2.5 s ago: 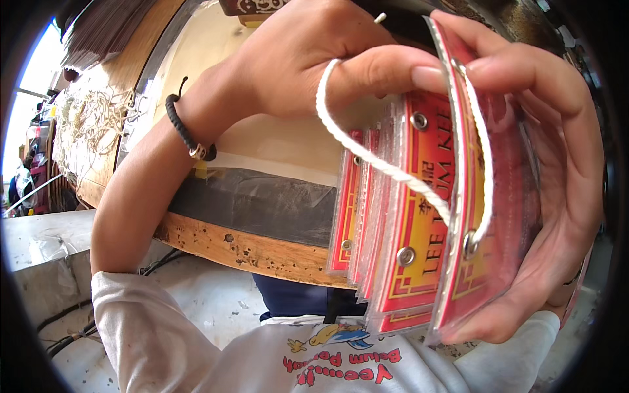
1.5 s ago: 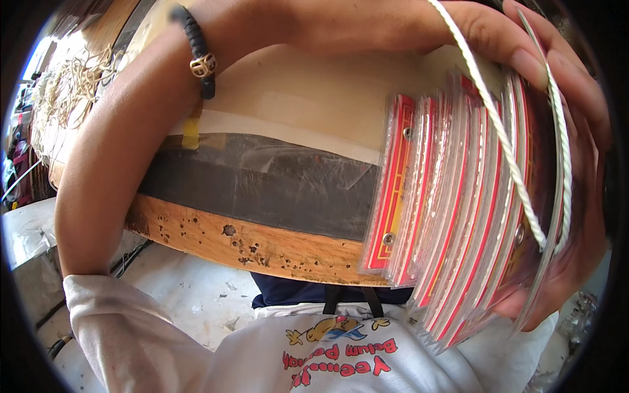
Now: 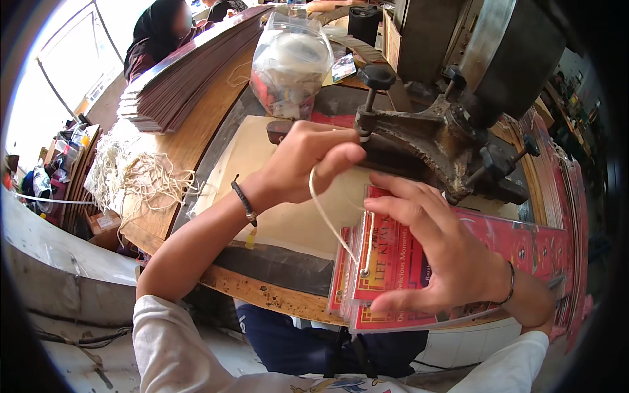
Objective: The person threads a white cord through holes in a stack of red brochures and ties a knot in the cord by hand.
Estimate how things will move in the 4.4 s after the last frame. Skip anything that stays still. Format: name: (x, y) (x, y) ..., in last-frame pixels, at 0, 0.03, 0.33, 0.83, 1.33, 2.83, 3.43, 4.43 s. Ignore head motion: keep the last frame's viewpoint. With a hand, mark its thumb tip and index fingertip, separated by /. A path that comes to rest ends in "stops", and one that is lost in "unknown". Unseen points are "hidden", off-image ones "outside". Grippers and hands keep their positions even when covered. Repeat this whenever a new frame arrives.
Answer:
white cord: (349, 251) (348, 253) (350, 256) (368, 242) (353, 256) (374, 233) (376, 246) (371, 243)
left hand: (370, 161)/(341, 163) (371, 164)/(347, 161) (385, 182)/(385, 160) (389, 192)/(389, 157) (380, 153)/(369, 139) (389, 189)/(384, 178) (390, 190)/(386, 180) (386, 190)/(377, 182)
right hand: (376, 308)/(372, 209) (376, 306)/(372, 209) (381, 248)/(386, 212) (388, 225)/(407, 185) (364, 318)/(350, 278) (386, 268)/(371, 257) (400, 252)/(392, 235) (385, 253)/(379, 236)

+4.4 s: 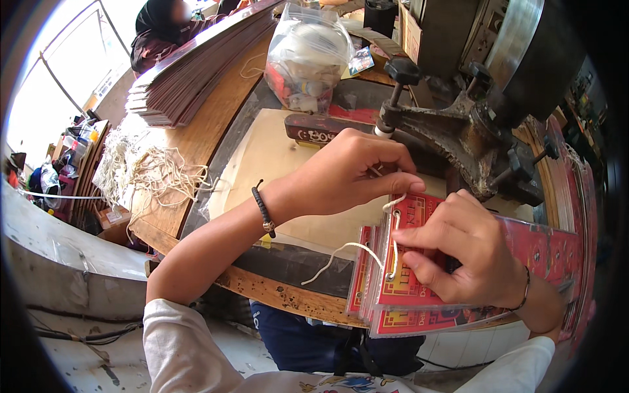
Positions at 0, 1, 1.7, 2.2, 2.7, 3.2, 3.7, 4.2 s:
white cord: (395, 246) (385, 229) (382, 245) (394, 249) (394, 246) (410, 241) (413, 244) (406, 249)
left hand: (411, 190)/(402, 182) (389, 283)/(393, 280) (391, 309)/(381, 284) (332, 90)/(344, 93) (410, 151)/(413, 152) (425, 189)/(429, 160) (409, 188)/(410, 183) (416, 208)/(394, 207)
right hand: (410, 256)/(405, 240) (397, 305)/(399, 272) (408, 292)/(432, 239) (471, 188)/(465, 144) (440, 210)/(442, 192) (429, 213)/(432, 197) (427, 204)/(433, 179) (435, 205)/(438, 187)

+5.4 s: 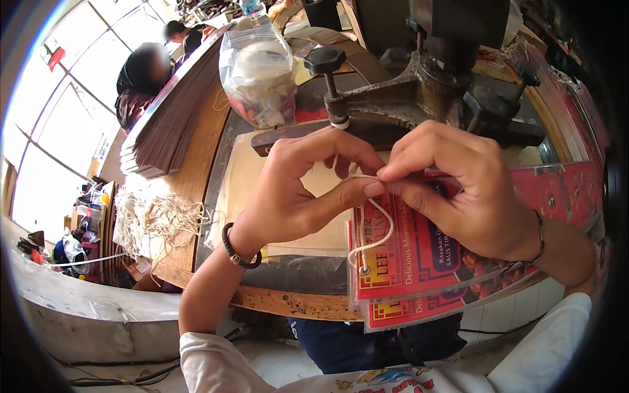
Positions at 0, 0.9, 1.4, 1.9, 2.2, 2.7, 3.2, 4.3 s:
white cord: (374, 226) (353, 199) (348, 211) (343, 206) (345, 200) (342, 218) (345, 216) (347, 226)
left hand: (376, 184)/(370, 170) (341, 200)/(338, 186) (376, 206)/(385, 178) (340, 200)/(349, 185) (332, 214)/(333, 189) (375, 202)/(390, 183) (373, 197)/(381, 175) (380, 198)/(383, 188)
right hand: (401, 188)/(395, 175) (414, 178)/(422, 165) (401, 194)/(403, 179) (408, 183)/(412, 171) (412, 180)/(416, 169) (401, 193)/(401, 182) (403, 184)/(404, 171) (406, 192)/(409, 176)

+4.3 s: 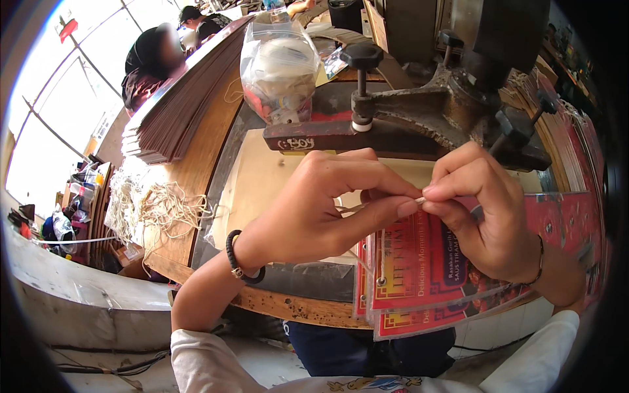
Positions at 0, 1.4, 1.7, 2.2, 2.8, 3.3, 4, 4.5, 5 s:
white cord: (369, 234) (369, 233) (371, 232) (377, 221) (391, 222) (383, 227) (385, 216) stops
left hand: (402, 209)/(406, 200) (389, 211)/(404, 198) (390, 212)/(402, 199) (395, 206)/(400, 199) (393, 227)/(400, 209) (394, 218)/(393, 175) (389, 212)/(388, 200) (388, 216)/(388, 198) (388, 204)/(382, 183)
right hand: (429, 206)/(436, 191) (422, 201)/(431, 186) (424, 200)/(432, 185) (429, 186)/(436, 172) (418, 192)/(420, 181) (409, 204)/(410, 187) (422, 177)/(425, 168) (416, 187)/(420, 176) (406, 203)/(411, 189)

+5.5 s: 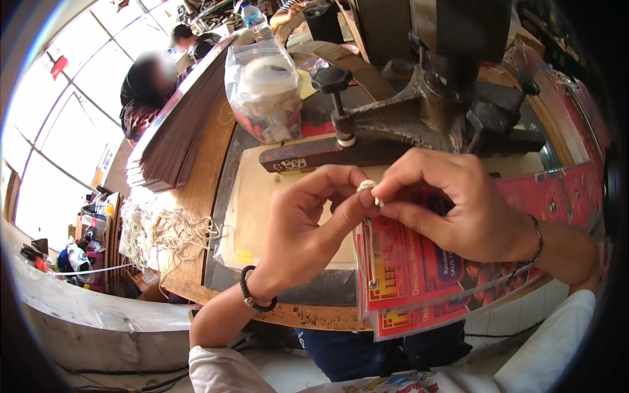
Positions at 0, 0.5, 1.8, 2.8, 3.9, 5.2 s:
left hand: (371, 198)/(369, 185) (373, 211)/(378, 187) (374, 220)/(374, 173) (374, 209)/(377, 192) (351, 182)/(349, 175) (363, 203)/(365, 181)
right hand: (392, 210)/(388, 194) (399, 196)/(389, 176) (401, 205)/(403, 196) (396, 212)/(394, 195) (386, 226)/(395, 208) (387, 216)/(396, 201)

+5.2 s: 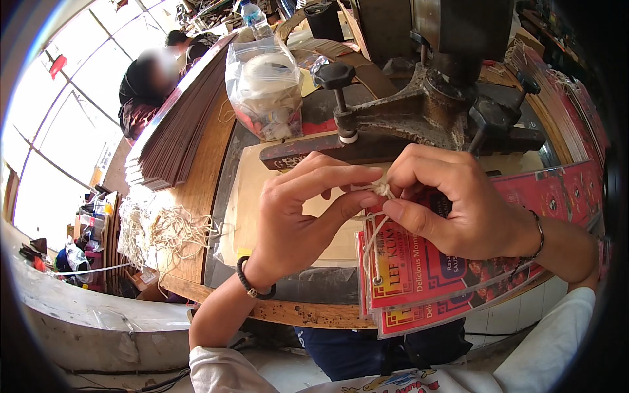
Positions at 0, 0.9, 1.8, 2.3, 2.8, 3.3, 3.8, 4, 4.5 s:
left hand: (365, 200)/(367, 177) (362, 204)/(372, 185) (344, 188)/(350, 182) (357, 195)/(356, 185) (361, 199)/(360, 187) (349, 191)/(356, 172) (350, 187)/(355, 174) (351, 188)/(356, 177) (360, 197)/(361, 184)
right hand: (390, 212)/(398, 198) (397, 204)/(401, 199) (394, 215)/(399, 207) (398, 212)/(404, 204) (400, 209)/(403, 199) (408, 205)/(410, 197) (404, 210)/(408, 194) (402, 209)/(407, 193) (397, 212)/(403, 192)

